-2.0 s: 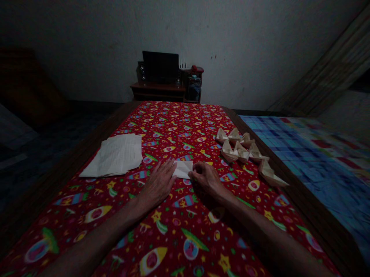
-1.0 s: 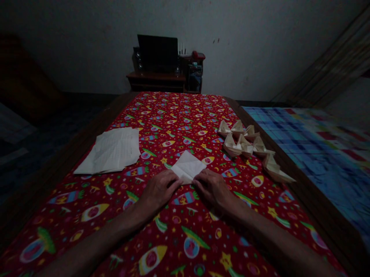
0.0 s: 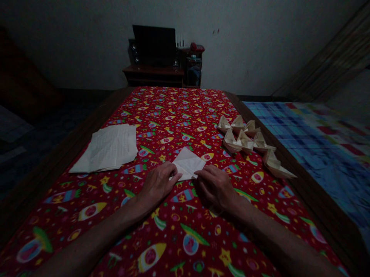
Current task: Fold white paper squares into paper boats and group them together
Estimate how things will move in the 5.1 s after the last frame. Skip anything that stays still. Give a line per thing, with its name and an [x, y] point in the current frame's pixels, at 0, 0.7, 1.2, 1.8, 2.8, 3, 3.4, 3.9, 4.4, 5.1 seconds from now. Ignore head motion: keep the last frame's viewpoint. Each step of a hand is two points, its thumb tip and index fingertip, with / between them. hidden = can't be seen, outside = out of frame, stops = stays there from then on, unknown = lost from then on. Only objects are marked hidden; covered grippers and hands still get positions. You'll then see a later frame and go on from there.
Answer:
left hand: [180, 174]/[174, 176] [178, 173]/[176, 175] [177, 172]/[175, 176] [179, 189]/[190, 177] [170, 190]/[176, 182] [173, 186]/[177, 181] [171, 178]/[179, 173] [178, 183]/[188, 175] stops
right hand: [200, 180]/[194, 177] [197, 185]/[192, 182] [196, 184]/[192, 182] [195, 185]/[191, 180] [202, 169]/[197, 164] [199, 162]/[199, 158] [201, 167]/[198, 156] [201, 184]/[199, 178] [198, 182]/[195, 182] [193, 164]/[195, 168]

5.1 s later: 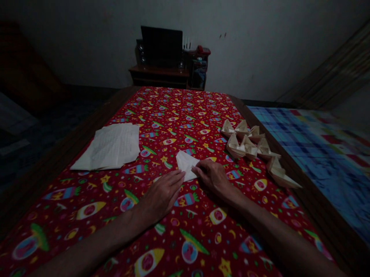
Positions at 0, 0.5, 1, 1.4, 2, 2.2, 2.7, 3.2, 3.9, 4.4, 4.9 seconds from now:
left hand: [178, 188]/[188, 178] [178, 189]/[191, 177] [179, 191]/[191, 180] [182, 171]/[189, 167] [187, 166]/[184, 165] [187, 167]/[187, 161] [186, 166]/[186, 147] [183, 163]/[181, 141] [177, 182]/[185, 169] [173, 191]/[185, 181] [183, 189]/[192, 175]
right hand: [195, 168]/[196, 171] [194, 168]/[197, 172] [195, 169]/[198, 169] [194, 177]/[192, 180] [194, 176]/[194, 179] [194, 177]/[191, 177] [194, 176]/[191, 178] [195, 176]/[192, 178] [193, 175]/[190, 177] [193, 175]/[190, 177] [195, 175]/[194, 171]

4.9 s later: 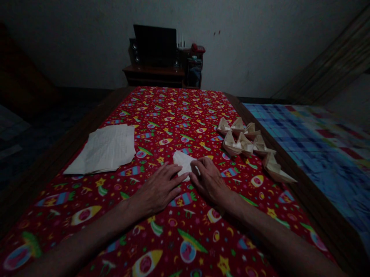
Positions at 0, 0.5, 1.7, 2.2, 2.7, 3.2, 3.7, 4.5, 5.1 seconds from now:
folded white paper: [183, 164] [185, 164] [184, 164] [188, 164] stops
left hand: [181, 189]/[189, 175] [180, 189]/[189, 178] [180, 190]/[189, 180] [178, 190]/[188, 180] [179, 188]/[189, 179] [186, 167]/[192, 156] [185, 167]/[186, 154] [177, 164]/[179, 164] [185, 185]/[193, 171]
right hand: [193, 174]/[191, 170] [195, 167]/[197, 170] [192, 168]/[195, 171] [192, 182]/[186, 181] [200, 185]/[195, 186] [199, 169]/[203, 164] [201, 169]/[203, 166] [198, 177]/[197, 174] [201, 183]/[194, 179]

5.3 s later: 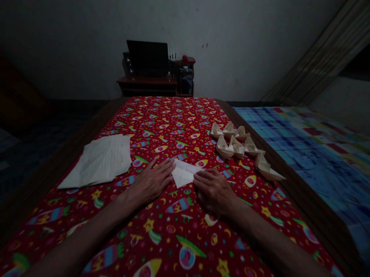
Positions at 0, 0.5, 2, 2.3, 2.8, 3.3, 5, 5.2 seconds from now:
folded white paper: [184, 172] [185, 173] [179, 170] [179, 170] [182, 170] [182, 170] [175, 170] [175, 170]
left hand: [172, 178]/[178, 166] [176, 170]/[181, 156] [168, 175]/[164, 180] [167, 171]/[161, 176] [172, 181]/[183, 176] [181, 193]/[187, 178] [166, 178]/[173, 171] [166, 176]/[172, 171]
right hand: [196, 189]/[193, 187] [195, 177]/[198, 167] [194, 174]/[196, 179] [193, 171]/[197, 176] [193, 172]/[198, 176] [195, 171]/[195, 168] unknown

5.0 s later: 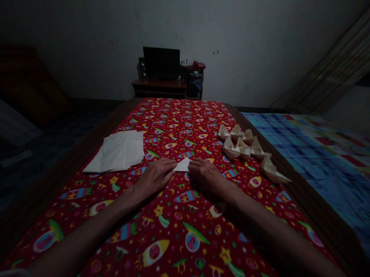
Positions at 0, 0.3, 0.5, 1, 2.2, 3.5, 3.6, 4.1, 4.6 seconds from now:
folded white paper: [184, 165] [184, 165] [184, 165] [184, 165] [179, 164] [182, 172] stops
left hand: [175, 172]/[181, 166] [175, 170]/[181, 166] [175, 168]/[178, 167] [176, 170]/[180, 167] [176, 171]/[177, 171] [175, 175]/[184, 168] [176, 176]/[183, 168] [180, 181]/[184, 178] [176, 176]/[179, 176]

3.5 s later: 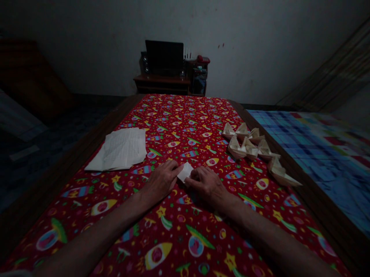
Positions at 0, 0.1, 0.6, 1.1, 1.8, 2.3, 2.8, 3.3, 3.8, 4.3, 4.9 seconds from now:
left hand: [178, 175]/[187, 167] [178, 176]/[186, 168] [183, 181]/[186, 178] [178, 176]/[182, 176] [179, 171]/[176, 174] [180, 169]/[176, 172] [177, 173]/[176, 174] [175, 171]/[174, 173] [178, 177]/[190, 170] [186, 188]/[193, 173] [179, 185]/[186, 175]
right hand: [191, 184]/[185, 181] [190, 183]/[187, 181] [194, 178]/[194, 181] [195, 176]/[195, 177] [196, 173]/[199, 176] [197, 172]/[199, 174] [196, 172]/[199, 174] [196, 172]/[198, 172] [196, 171]/[198, 172] [196, 174]/[194, 172] [195, 185]/[184, 173]

